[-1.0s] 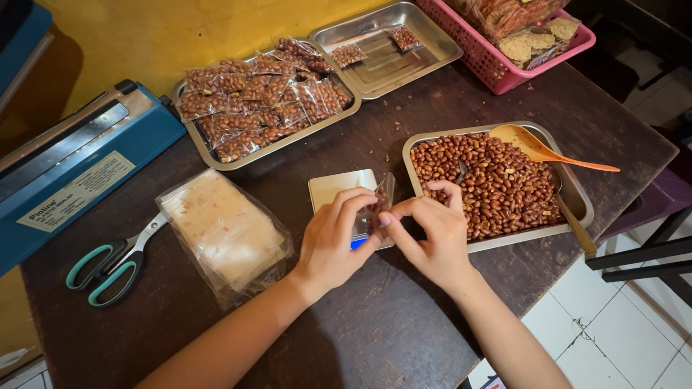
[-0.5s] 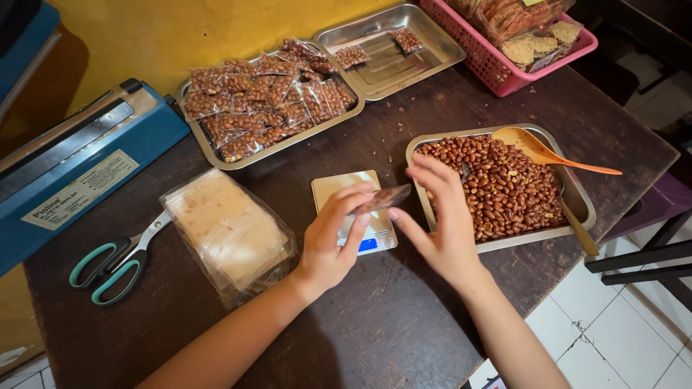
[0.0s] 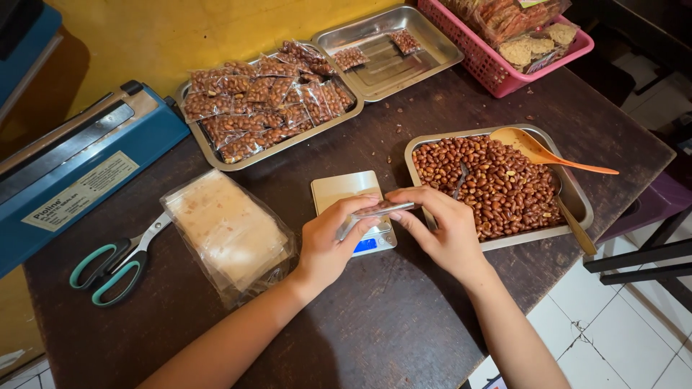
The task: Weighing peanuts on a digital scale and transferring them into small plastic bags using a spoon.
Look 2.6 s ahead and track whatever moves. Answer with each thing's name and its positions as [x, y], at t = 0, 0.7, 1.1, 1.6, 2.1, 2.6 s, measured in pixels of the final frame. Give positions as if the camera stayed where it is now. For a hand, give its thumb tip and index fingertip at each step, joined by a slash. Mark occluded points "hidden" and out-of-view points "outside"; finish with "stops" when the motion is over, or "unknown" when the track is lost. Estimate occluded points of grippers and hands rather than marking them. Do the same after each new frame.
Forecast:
right hand: [388, 214]/[387, 199] [391, 224]/[390, 208] [390, 221]/[389, 205] [388, 222]/[386, 203] [390, 224]/[385, 200] [385, 232]/[386, 208]

